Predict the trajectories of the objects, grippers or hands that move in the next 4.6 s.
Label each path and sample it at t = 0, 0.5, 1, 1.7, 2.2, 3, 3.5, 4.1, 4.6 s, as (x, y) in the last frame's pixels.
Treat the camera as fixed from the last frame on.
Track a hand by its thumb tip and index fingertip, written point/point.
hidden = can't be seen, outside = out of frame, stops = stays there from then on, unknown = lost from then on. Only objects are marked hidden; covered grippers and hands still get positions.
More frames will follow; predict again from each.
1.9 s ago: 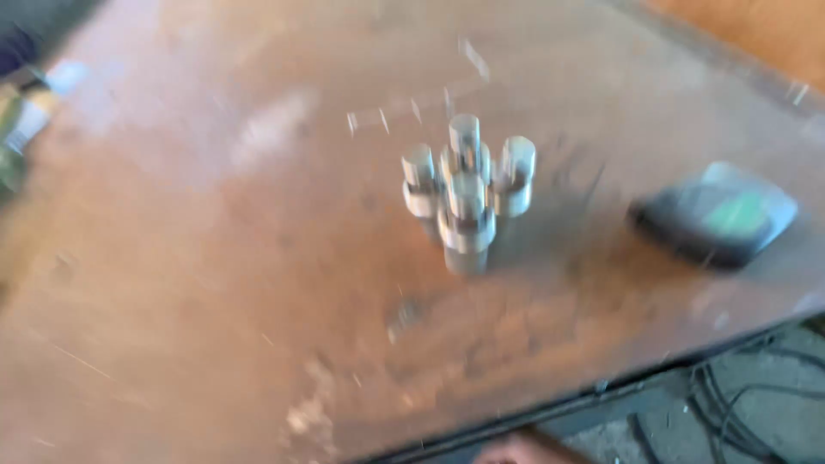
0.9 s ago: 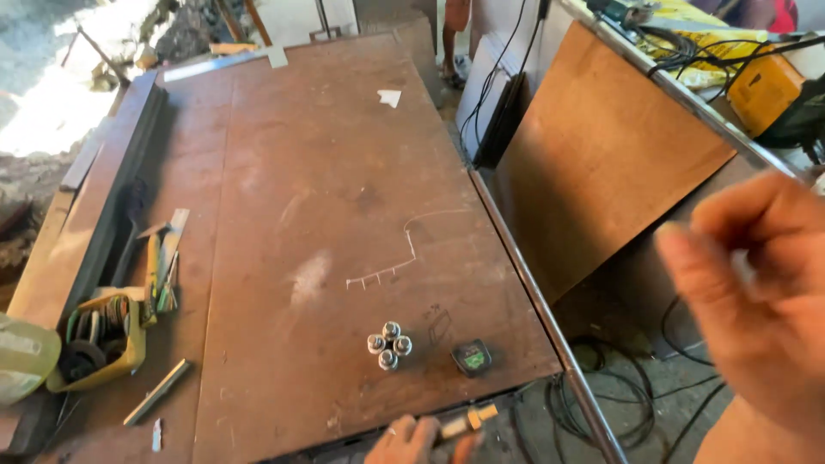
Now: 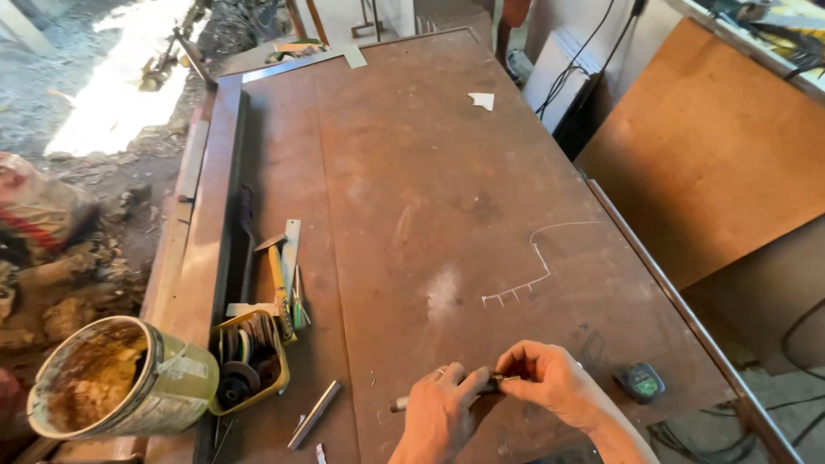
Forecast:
short gray metal pipe: (445, 394) (415, 341) (421, 325) (412, 341) (410, 345) (422, 352) (417, 334) (426, 335) (419, 328)
brass hose barb fitting: (498, 383) (467, 324) (462, 311) (460, 328) (459, 331) (562, 187) (462, 290) (449, 315) (451, 313)
left hand: (493, 394)/(486, 370) (461, 335)/(449, 315) (459, 325)/(453, 302) (455, 342)/(449, 321) (452, 344)/(447, 323) (444, 347)/(438, 333) (444, 329)/(438, 314) (439, 325)/(437, 311) (447, 321)/(440, 302)
right hand: (505, 381)/(502, 369) (479, 322)/(476, 323) (471, 305)/(469, 306) (467, 326)/(470, 333) (470, 327)/(475, 337) (558, 211)/(562, 193) (470, 296)/(469, 289) (460, 305)/(449, 316) (462, 308)/(454, 311)

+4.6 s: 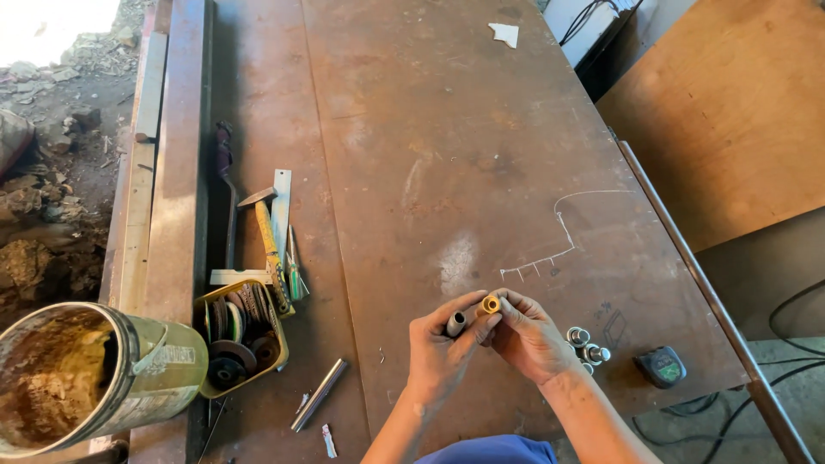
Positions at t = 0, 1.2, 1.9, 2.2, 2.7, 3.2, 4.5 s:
short gray metal pipe: (456, 324) (461, 334) (434, 322) (434, 323) (432, 325) (431, 328) (450, 356)
brass hose barb fitting: (490, 305) (500, 315) (491, 319) (486, 315) (489, 324) (486, 323) (491, 315)
left hand: (492, 319)/(484, 295) (484, 328)/(481, 314) (463, 318)/(464, 313) (462, 317)/(464, 313) (456, 324)/(458, 323) (459, 323)/(459, 324) (471, 319)/(477, 323)
right hand: (505, 302)/(493, 304) (500, 313)/(494, 306) (479, 329)/(480, 313) (484, 327)/(477, 305) (484, 329)/(479, 312) (480, 331)/(478, 315) (492, 327)/(488, 308)

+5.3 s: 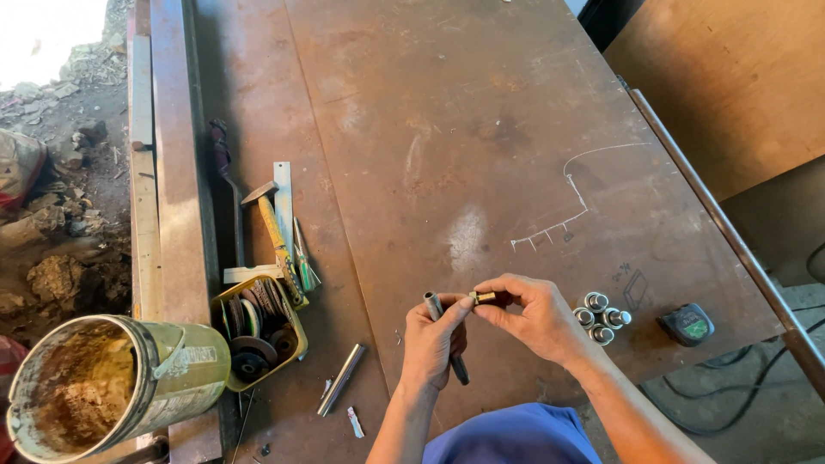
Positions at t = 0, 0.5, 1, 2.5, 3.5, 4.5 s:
short gray metal pipe: (446, 338) (446, 336) (460, 308) (437, 319) (441, 320) (478, 297)
brass hose barb fitting: (482, 298) (482, 296) (499, 281) (494, 291) (502, 290) (493, 271)
left hand: (465, 301)/(472, 305) (469, 307)/(472, 304) (482, 303)/(468, 295) (488, 309)/(478, 282) (488, 309)/(478, 277) (490, 298)/(487, 278)
right hand: (483, 309)/(478, 290) (487, 303)/(484, 294) (503, 291)/(499, 282) (499, 288)/(506, 292) (497, 300)/(494, 287) (499, 282)/(490, 281)

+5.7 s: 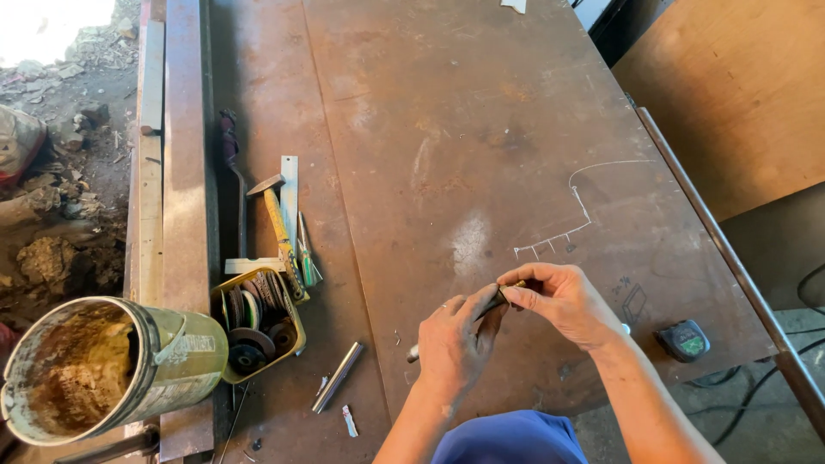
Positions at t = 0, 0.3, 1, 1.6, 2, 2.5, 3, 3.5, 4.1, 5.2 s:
short gray metal pipe: (458, 324) (454, 324) (451, 322) (451, 322) (451, 322) (485, 314) stops
right hand: (512, 292)/(502, 283) (517, 298)/(505, 287) (517, 298)/(507, 290) (512, 285)/(514, 304) (511, 293)/(513, 305) (510, 298)/(499, 290) (509, 304)/(502, 283) (510, 296)/(501, 288) (513, 295)/(498, 285) (505, 299)/(507, 299)

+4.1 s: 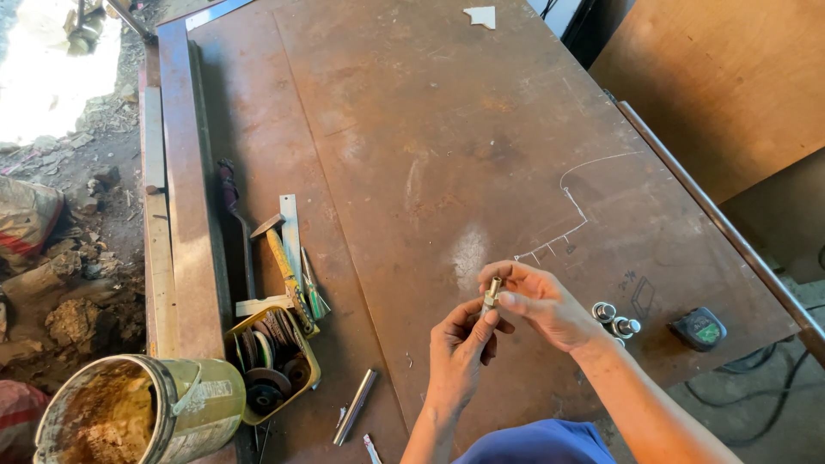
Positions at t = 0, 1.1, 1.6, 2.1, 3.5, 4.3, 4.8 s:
short gray metal pipe: (485, 320) (484, 317) (484, 314) (477, 315) (454, 323) (452, 315) (455, 315)
brass hose barb fitting: (492, 293) (496, 293) (494, 292) (487, 293) (458, 295) stops
left hand: (492, 313)/(498, 300) (495, 317)/(497, 303) (494, 316)/(496, 300) (490, 313)/(487, 298) (456, 315)/(456, 303) (457, 303)/(458, 299) (465, 306)/(460, 298)
right hand: (501, 299)/(488, 292) (495, 304)/(499, 303) (495, 304)/(499, 304) (501, 290)/(489, 292) (491, 391)/(506, 345) (498, 358)/(503, 344) (502, 349)/(506, 355)

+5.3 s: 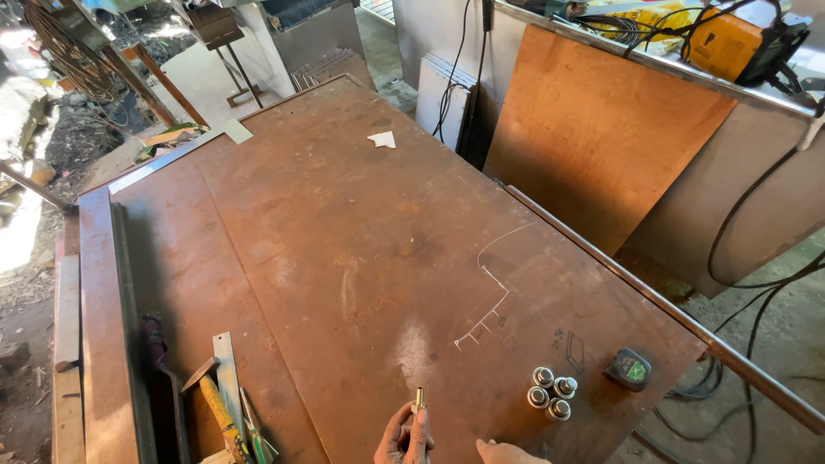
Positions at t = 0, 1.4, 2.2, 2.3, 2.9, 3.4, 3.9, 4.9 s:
short gray metal pipe: (418, 423) outside outside outside outside hidden hidden hidden
brass hose barb fitting: (419, 400) outside outside outside outside hidden hidden hidden
left hand: (422, 413)/(416, 405) outside outside outside outside outside unknown

